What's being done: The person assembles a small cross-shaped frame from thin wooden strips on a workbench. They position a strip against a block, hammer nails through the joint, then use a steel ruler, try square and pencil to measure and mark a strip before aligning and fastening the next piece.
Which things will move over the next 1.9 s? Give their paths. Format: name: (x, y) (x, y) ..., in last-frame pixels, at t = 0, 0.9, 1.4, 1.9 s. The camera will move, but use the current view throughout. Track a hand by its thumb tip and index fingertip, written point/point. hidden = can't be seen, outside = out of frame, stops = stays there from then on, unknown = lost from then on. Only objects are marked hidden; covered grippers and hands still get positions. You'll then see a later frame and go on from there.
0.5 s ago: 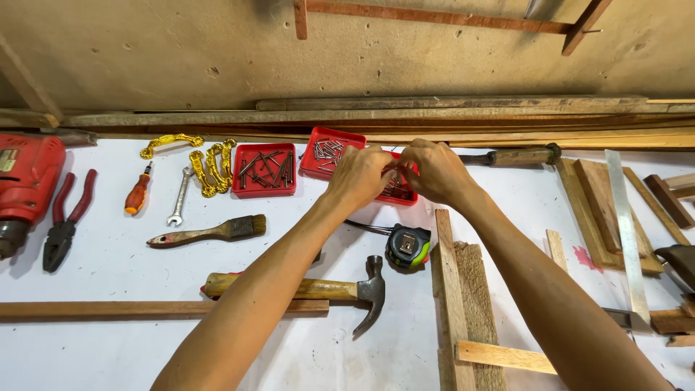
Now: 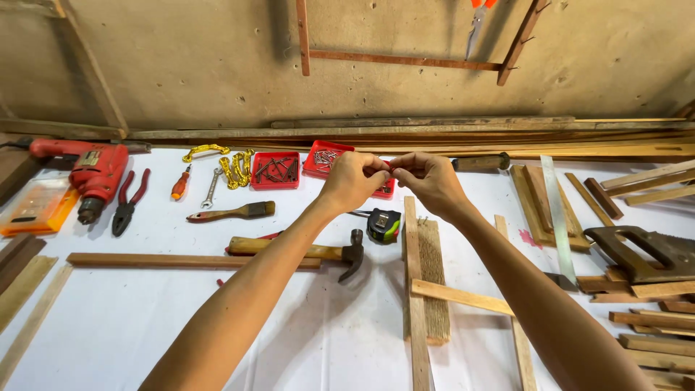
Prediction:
small metal nail: (391, 169) (415, 293) stops
left hand: (388, 173)/(386, 171) (412, 293)/(407, 297) (413, 283)/(412, 287) (414, 284)/(410, 290)
right hand: (395, 171)/(391, 166) (431, 291)/(432, 284) (428, 287)/(430, 283) (430, 283)/(431, 280)

